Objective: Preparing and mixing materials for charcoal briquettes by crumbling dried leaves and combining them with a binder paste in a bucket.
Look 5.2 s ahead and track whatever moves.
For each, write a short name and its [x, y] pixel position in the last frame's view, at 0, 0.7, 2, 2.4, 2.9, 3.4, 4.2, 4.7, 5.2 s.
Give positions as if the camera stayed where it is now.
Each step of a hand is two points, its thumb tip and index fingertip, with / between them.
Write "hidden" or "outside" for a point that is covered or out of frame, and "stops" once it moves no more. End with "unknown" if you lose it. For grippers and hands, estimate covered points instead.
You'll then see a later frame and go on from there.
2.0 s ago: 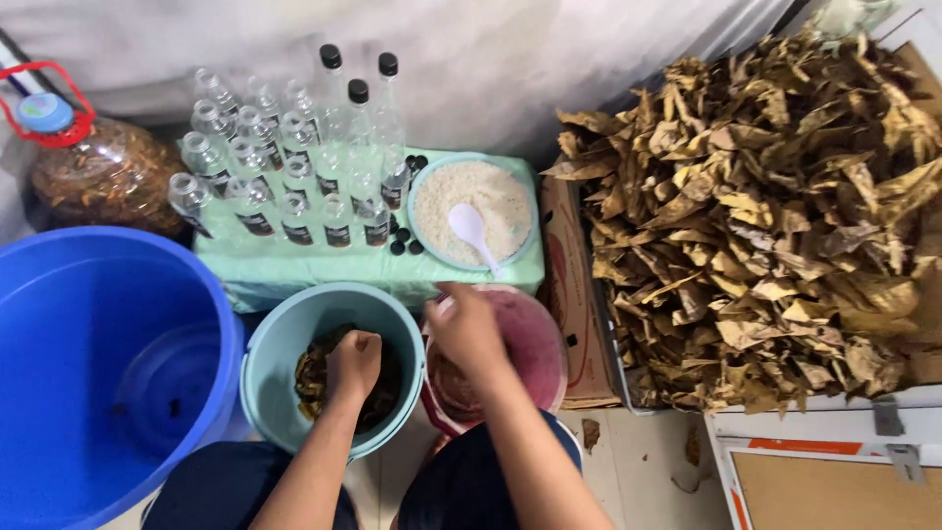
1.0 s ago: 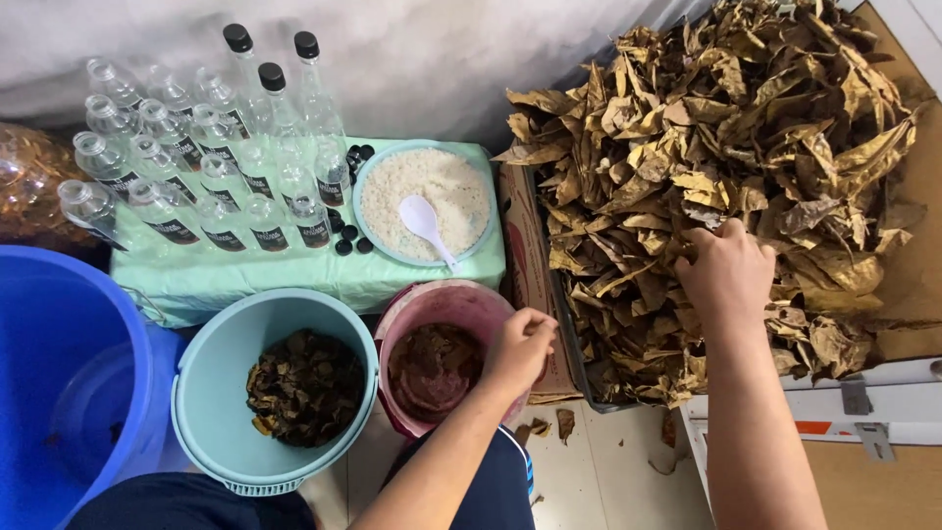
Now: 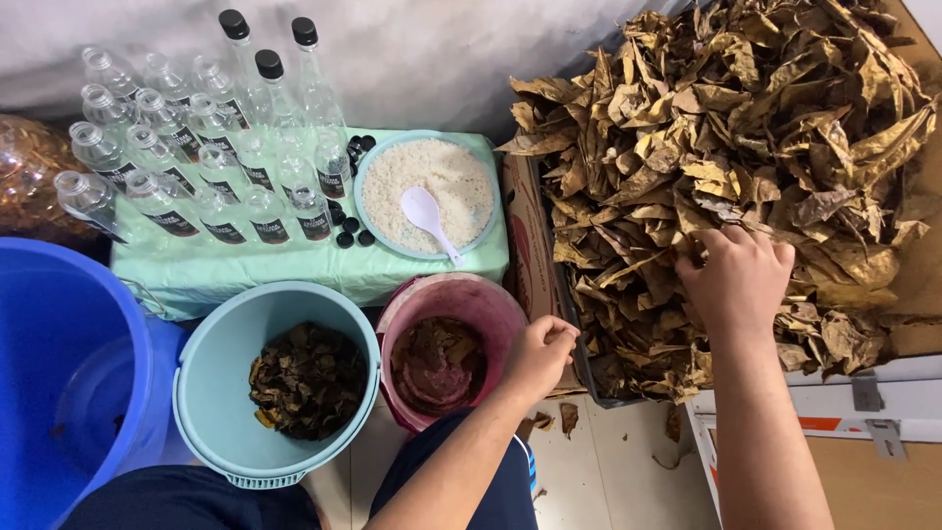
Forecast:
handful of dried brown leaves: hidden [629, 281] [468, 337] [486, 334] [534, 340] [567, 337] [520, 336] [509, 347] [550, 358]
left hand: [570, 337]/[577, 339] [585, 299]/[597, 297] [469, 310]/[466, 309] [482, 293]/[492, 296] [541, 305]/[551, 296] [557, 320]/[571, 326] [512, 311]/[516, 316] [503, 312]/[526, 318] [556, 324]/[569, 306]
right hand: [688, 255]/[703, 228] [641, 304]/[637, 308] [640, 228]/[663, 210] [648, 216]/[654, 201] [658, 262]/[655, 256] [525, 398]/[535, 388] [649, 331]/[649, 330] [733, 299]/[732, 292] [649, 362]/[650, 359]

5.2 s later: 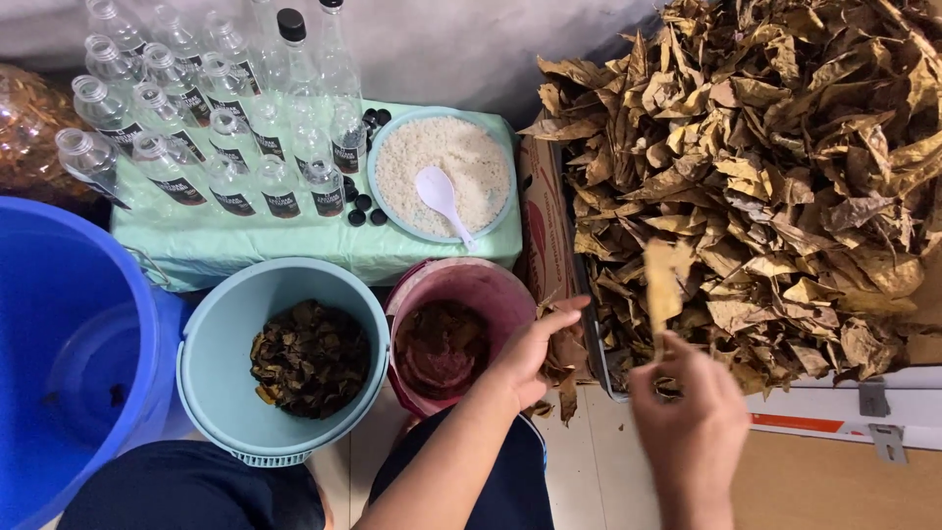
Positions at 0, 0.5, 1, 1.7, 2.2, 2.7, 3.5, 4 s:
handful of dried brown leaves: [564, 350] [480, 290] [284, 272] [293, 290] [304, 297] hidden hidden [271, 300]
left hand: [573, 317]/[586, 299] [467, 291]/[485, 299] [268, 239]/[301, 248] [220, 254]/[247, 251] [283, 268]/[315, 282] [295, 296]/[322, 307] [279, 291]/[283, 279] [247, 287]/[255, 275]
right hand: [669, 361]/[671, 358] [435, 376]/[455, 360] [252, 264]/[236, 217] [271, 274]/[262, 282] [288, 285]/[289, 274] [298, 297]/[298, 276] [275, 297]/[270, 288] [282, 299]/[262, 299]

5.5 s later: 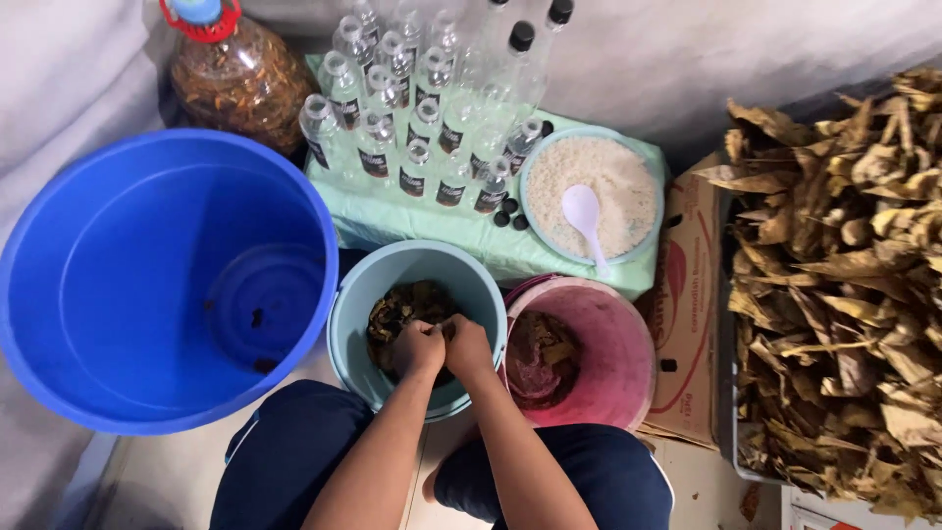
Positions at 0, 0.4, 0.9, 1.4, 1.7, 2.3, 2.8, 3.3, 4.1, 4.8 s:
handful of dried brown leaves: hidden hidden hidden hidden [742, 328] [634, 336] [662, 366] [715, 384] [683, 378] [701, 386]
left hand: [435, 329]/[436, 334] [480, 312]/[480, 310] [470, 323]/[482, 321] [504, 324]/[516, 320] [628, 330]/[668, 349] [644, 335]/[637, 325] [661, 339]/[681, 341] [687, 328]/[733, 355] [688, 362]/[696, 368] [718, 357]/[723, 369]
right hand: [444, 338]/[443, 330] [598, 292]/[602, 288] [866, 287]/[854, 258] [867, 294]/[882, 292] [741, 342]/[753, 341] [854, 314]/[863, 306] [884, 304]/[896, 310] [760, 393]/[768, 386] [840, 336]/[860, 323] [784, 368]/[785, 363]

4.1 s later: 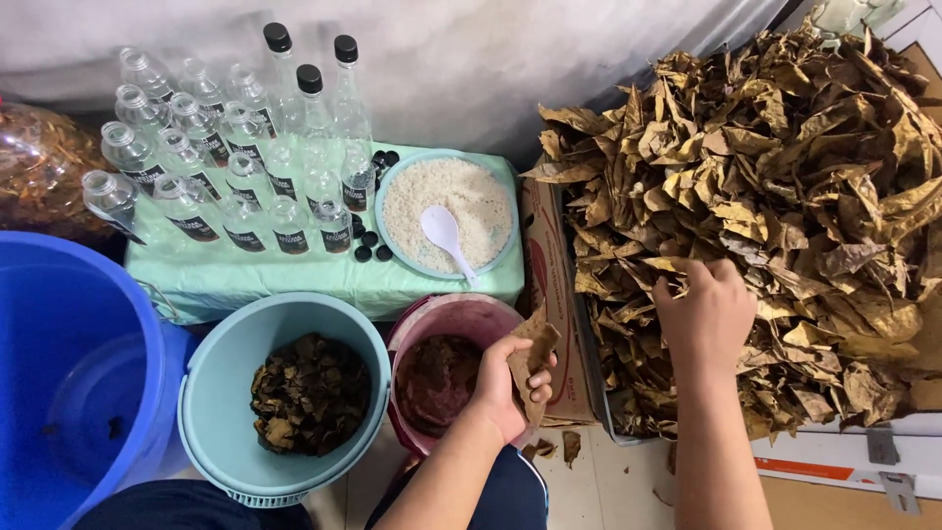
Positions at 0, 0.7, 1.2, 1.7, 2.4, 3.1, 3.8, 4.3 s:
handful of dried brown leaves: [533, 358] [547, 360] [519, 364] [517, 350] [548, 344] [351, 319] hidden hidden
left hand: [531, 342]/[544, 345] [551, 330]/[564, 339] [517, 357]/[518, 365] [521, 332]/[530, 341] [545, 330]/[564, 353] [351, 290]/[358, 277] [288, 297]/[309, 290] [276, 318]/[254, 304]
right hand: [667, 283]/[676, 267] [619, 324]/[616, 320] [553, 363]/[558, 365] [674, 267]/[678, 262] [522, 405]/[525, 383] [323, 311]/[335, 292] [301, 315]/[292, 295] [287, 332]/[270, 324]

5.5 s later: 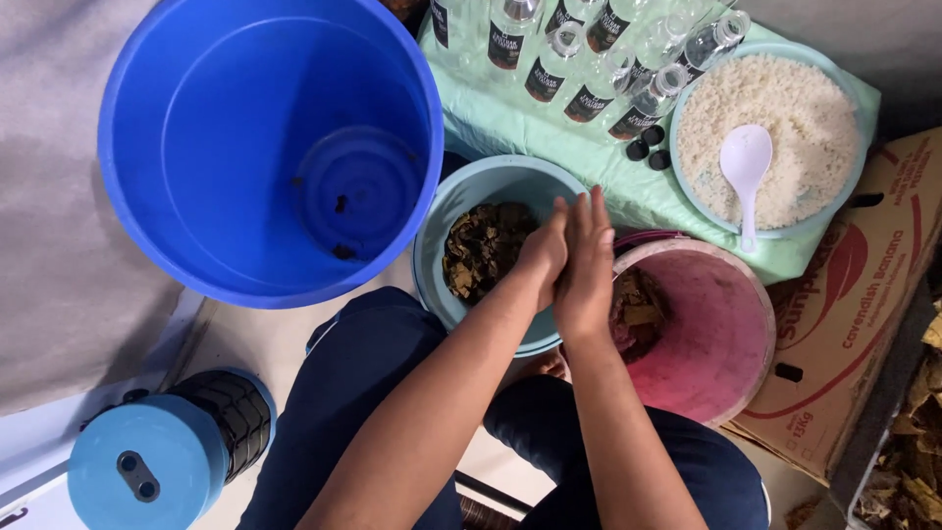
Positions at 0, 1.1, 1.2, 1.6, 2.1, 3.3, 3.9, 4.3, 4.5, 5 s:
left hand: [568, 194]/[575, 224] [547, 199]/[533, 198] [525, 205]/[516, 204] [525, 223]/[511, 224] [570, 253]/[575, 253] outside outside outside/[937, 434] outside [931, 444]/[924, 434]
right hand: [608, 230]/[607, 189] [548, 243]/[537, 230] [562, 245]/[543, 243] [560, 257]/[542, 270] [700, 281]/[708, 276] outside outside outside outside outside

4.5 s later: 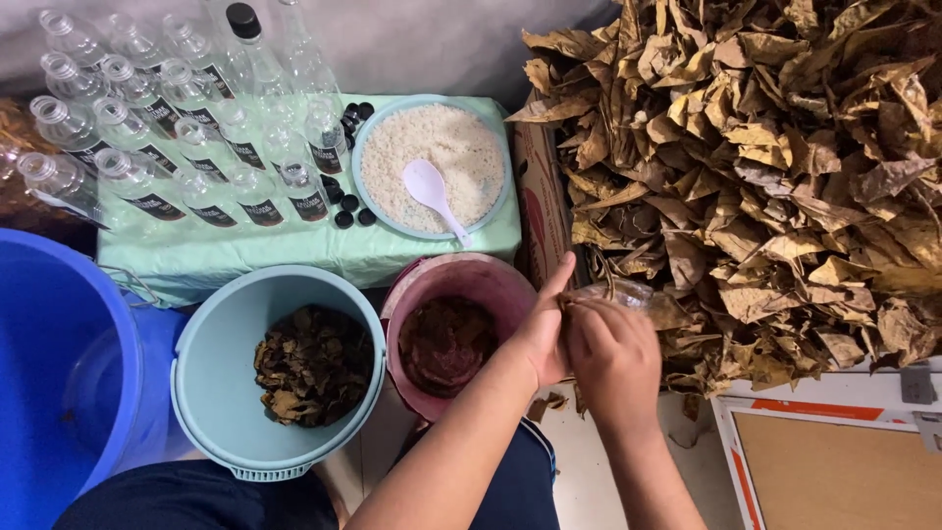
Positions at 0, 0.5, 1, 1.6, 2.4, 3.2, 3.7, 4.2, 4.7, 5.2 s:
handful of dried brown leaves: [615, 300] [613, 295] [603, 298] [489, 315] hidden [479, 337] [509, 340] [522, 348] [569, 371] [479, 341]
left hand: [571, 259]/[601, 299] [583, 298]/[591, 292] [586, 301]/[584, 290] [448, 273]/[481, 301] [584, 293]/[585, 304] [479, 304]/[476, 296] [508, 275]/[513, 303] [522, 289]/[524, 309] [582, 304]/[594, 304] [469, 285]/[468, 314]
right hand: [577, 312]/[570, 309] [637, 337]/[636, 309] [631, 317]/[621, 312] [593, 324]/[582, 325] [674, 314]/[681, 308] [703, 302]/[709, 282] [697, 302]/[717, 283] [703, 296]/[716, 287] [642, 344]/[649, 344] [623, 340]/[626, 334]

